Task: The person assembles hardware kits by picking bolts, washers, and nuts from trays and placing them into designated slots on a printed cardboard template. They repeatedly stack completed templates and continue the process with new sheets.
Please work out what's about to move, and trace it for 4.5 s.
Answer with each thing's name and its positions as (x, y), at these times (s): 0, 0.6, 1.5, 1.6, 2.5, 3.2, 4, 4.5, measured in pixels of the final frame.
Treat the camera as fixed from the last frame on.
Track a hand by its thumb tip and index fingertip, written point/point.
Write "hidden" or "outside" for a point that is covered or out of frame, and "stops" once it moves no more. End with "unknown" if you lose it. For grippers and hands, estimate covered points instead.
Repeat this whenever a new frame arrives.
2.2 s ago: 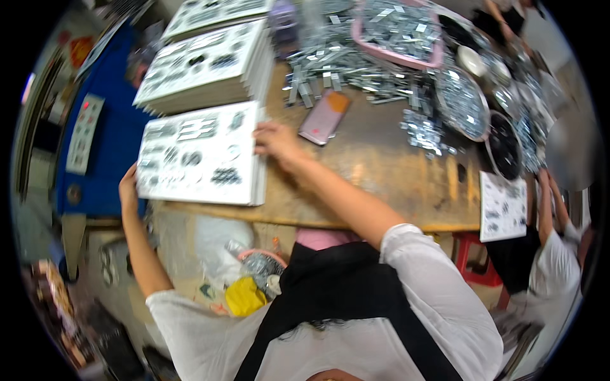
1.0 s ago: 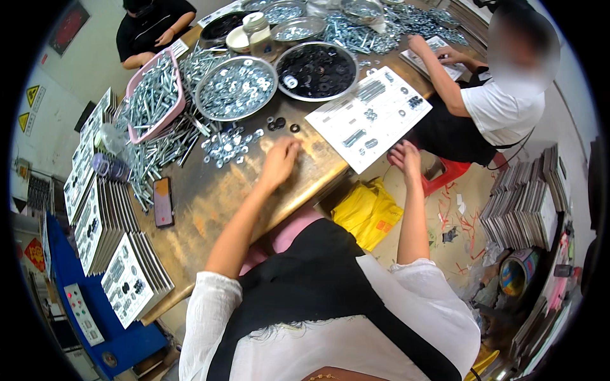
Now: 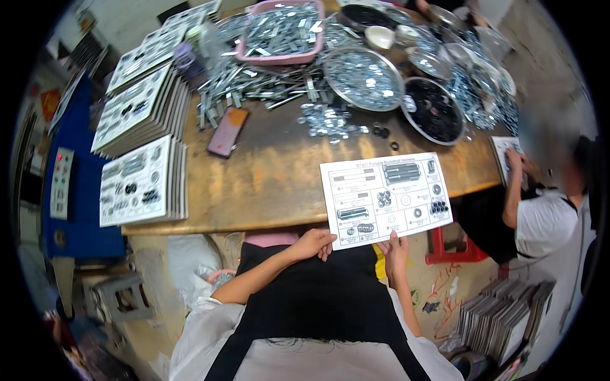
printed hardware template card: (386, 199) (301, 197) stops
bunch of long silver bolts: hidden hidden hidden hidden (274, 130) (267, 221) (250, 177) (248, 179)
left hand: (335, 234)/(331, 246) (236, 232)/(238, 245) (213, 204)/(220, 208) (213, 206)/(219, 210) (216, 199)/(215, 190) (239, 220)/(250, 207) (235, 192)/(245, 182) (239, 189)/(237, 172)
right hand: (393, 231)/(392, 225) (306, 245)/(297, 245) (312, 82)/(322, 81) (309, 83)/(319, 83) (277, 136)/(274, 143) (266, 208)/(266, 223) (278, 163)/(277, 158) (272, 167)/(269, 164)

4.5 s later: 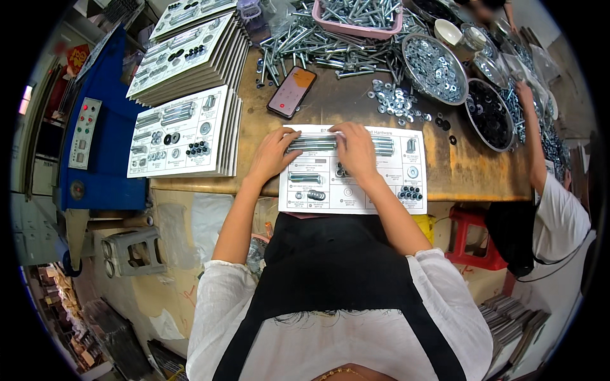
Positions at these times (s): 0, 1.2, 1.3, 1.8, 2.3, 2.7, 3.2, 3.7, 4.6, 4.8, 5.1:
single silver bolt: hidden hidden hidden (317, 64) (294, 159) (299, 158) (309, 159) stops
stack of black washers: (443, 123) (443, 123) (443, 123) (443, 123) (443, 123) (443, 123) (444, 124) (444, 125) (432, 118) stops
left hand: (298, 152)/(299, 134) (273, 159)/(277, 156) (271, 159)/(276, 159) (272, 162)/(277, 163) (276, 158)/(279, 157) (286, 163)/(285, 156) (272, 157)/(276, 153) (270, 156)/(273, 156) (269, 154)/(273, 155) (269, 154)/(272, 155) (272, 136)/(273, 131)
right hand: (340, 135)/(337, 131) (380, 10)/(383, 8) (368, 9)/(375, 7) (322, 72)/(315, 61) (300, 166)/(291, 155) (305, 162)/(296, 155) (441, 123)/(439, 115) (441, 130)/(451, 124) (430, 120)/(431, 114) (428, 123)/(429, 113) (425, 126)/(429, 116)

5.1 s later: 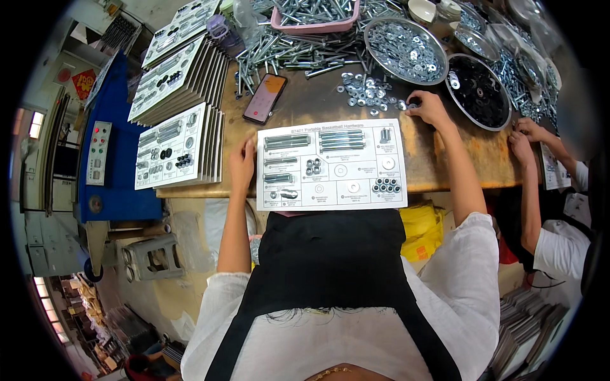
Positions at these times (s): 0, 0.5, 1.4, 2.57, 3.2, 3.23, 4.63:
stack of black washers: (414, 101) (416, 107) (394, 140) (402, 109) (389, 125) (387, 127) (305, 172)
stack of black washers: hidden hidden hidden (421, 122) hidden hidden (359, 175)
left hand: (250, 142)/(252, 138) (250, 125)/(254, 113) (389, 138)/(388, 136) (403, 111)/(398, 105) (388, 125)/(389, 119) (387, 125)/(386, 119) (317, 190)/(320, 160)
right hand: (408, 114)/(411, 102) (410, 112)/(411, 107) (411, 143)/(416, 121) (416, 127)/(423, 119) (397, 127)/(392, 121) (397, 128)/(390, 122) (351, 185)/(345, 168)

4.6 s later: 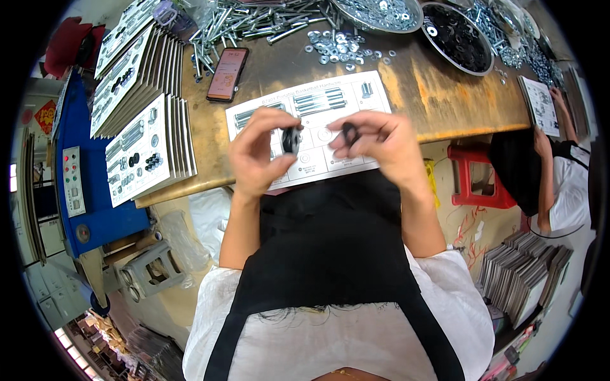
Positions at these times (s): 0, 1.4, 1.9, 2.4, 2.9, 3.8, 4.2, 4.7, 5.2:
stack of black washers: (290, 140) (322, 114) (337, 96) (333, 112) (326, 133) (319, 134) stops
stack of black washers: (350, 134) (334, 131) stops
left hand: (306, 159)/(303, 124) (329, 124)/(331, 98) (340, 107)/(342, 80) (337, 124)/(342, 97) (322, 143)/(323, 105) (316, 142)/(319, 110) (255, 141)/(258, 125) (227, 156)/(230, 146) (226, 158)/(228, 150)
right hand: (344, 146)/(333, 128) (439, 45)/(443, 45) (396, 65)/(397, 60) (346, 105)/(346, 92) (336, 123)/(322, 129) (366, 56)/(364, 50) (367, 6)/outside (369, 15)/(378, 10) (366, 18)/(371, 20)

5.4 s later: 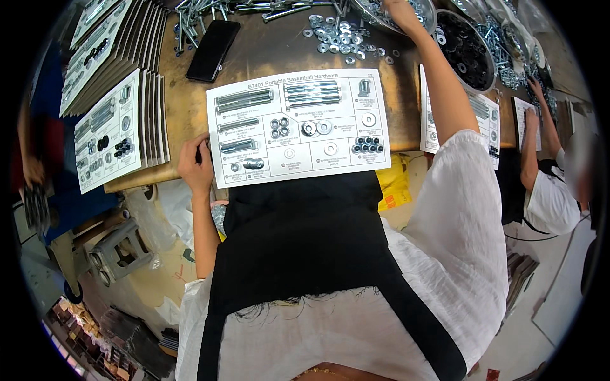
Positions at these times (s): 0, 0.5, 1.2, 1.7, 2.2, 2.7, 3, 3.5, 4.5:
handful of silver washers: hidden outside (415, 7) (418, 46) (321, 127) (308, 138) (311, 133) (311, 131) (305, 236)
left hand: (202, 143)/(206, 135) (201, 145)/(204, 139) (202, 144)/(205, 137) (196, 139)/(195, 131) (303, 137)/(305, 123) (299, 153)/(295, 143) (285, 128)/(278, 118) (305, 131)/(290, 118) (285, 250)/(302, 236)
right hand: outside/(383, 9) outside outside (425, 35)/(425, 26) (325, 97)/(305, 82) (312, 105)/(289, 93) (318, 103)/(302, 85) (319, 100)/(306, 81) (305, 260)/(298, 245)

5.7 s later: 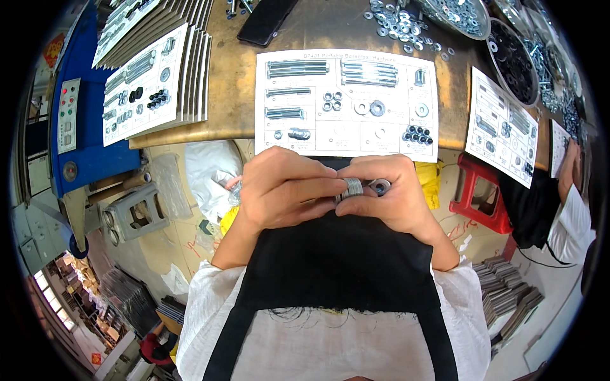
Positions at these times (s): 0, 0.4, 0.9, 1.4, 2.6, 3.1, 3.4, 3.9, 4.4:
handful of silver washers: (355, 188) (349, 180) (332, 202) (359, 170) (350, 171) (331, 192) (328, 191) (340, 170) (339, 171)
small stack of silver washers: hidden hidden hidden hidden (308, 141) (341, 132) (342, 131) (350, 130) (350, 130)
left hand: (336, 194)/(338, 181) (325, 192)/(328, 167) (350, 136)/(354, 123) (334, 172)/(337, 150) (321, 156)/(323, 130) (340, 138)/(342, 124) (340, 136)/(339, 124) (330, 177)/(329, 158) (323, 173)/(330, 154)
right hand: (334, 212)/(332, 185) (332, 200)/(326, 179) (324, 226)/(315, 209) (342, 190)/(335, 168) (329, 192)/(321, 179) (317, 212)/(311, 203) (315, 211)/(311, 201) (321, 188)/(320, 165) (321, 193)/(317, 169)

